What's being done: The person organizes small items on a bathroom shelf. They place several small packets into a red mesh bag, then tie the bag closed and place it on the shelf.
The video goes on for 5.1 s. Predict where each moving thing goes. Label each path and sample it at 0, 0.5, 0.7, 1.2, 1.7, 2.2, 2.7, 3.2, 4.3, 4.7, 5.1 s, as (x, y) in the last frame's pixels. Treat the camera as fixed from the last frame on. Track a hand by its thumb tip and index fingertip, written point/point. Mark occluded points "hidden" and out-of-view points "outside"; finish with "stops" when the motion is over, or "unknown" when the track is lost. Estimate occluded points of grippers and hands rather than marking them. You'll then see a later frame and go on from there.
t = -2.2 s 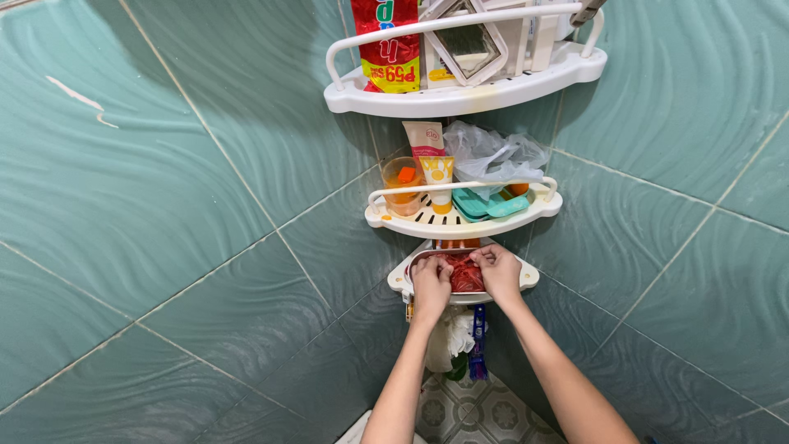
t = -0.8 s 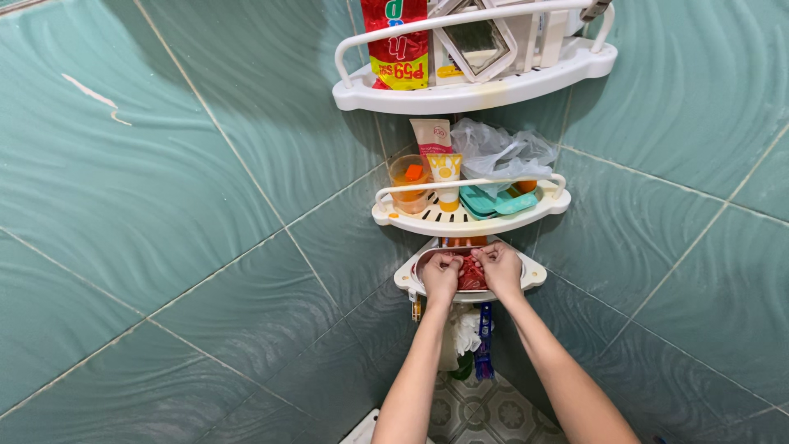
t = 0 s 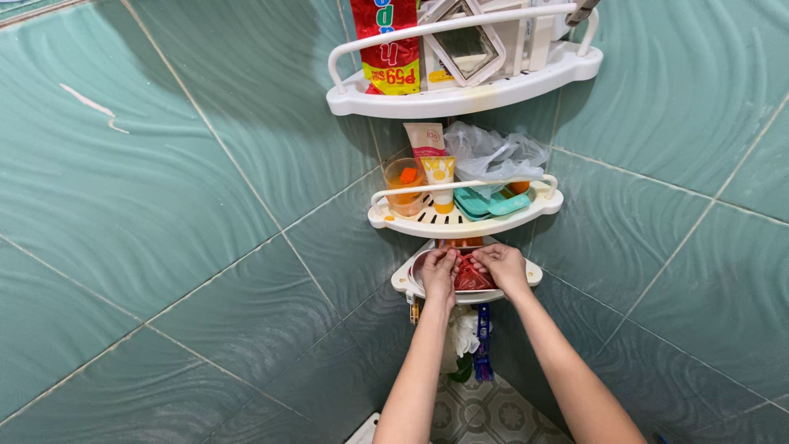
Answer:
left hand: (452, 252)/(449, 249) (462, 251)/(462, 245) (470, 252)/(465, 248) (463, 251)/(464, 245) (454, 254)/(450, 245) (455, 250)/(441, 239) (462, 258)/(445, 238) (464, 257)/(454, 244) (463, 259)/(454, 241) (465, 259)/(458, 248) (460, 255)/(456, 251)
right hand: (476, 253)/(475, 254) (475, 246)/(475, 243) (474, 245)/(476, 236) (470, 253)/(478, 246) (467, 261)/(466, 257) (467, 256)/(465, 255) (468, 258)/(464, 261) (469, 259)/(468, 257) (469, 259)/(465, 260) (469, 257)/(467, 257) (467, 260)/(466, 254)

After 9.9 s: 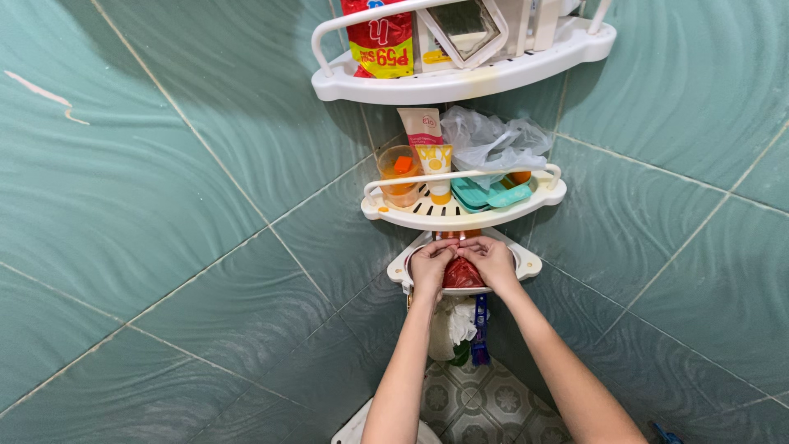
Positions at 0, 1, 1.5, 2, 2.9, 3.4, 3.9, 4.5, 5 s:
left hand: (454, 248)/(456, 241) (449, 245)/(448, 236) (448, 250)/(438, 235) (450, 250)/(444, 236) (454, 251)/(453, 245) stops

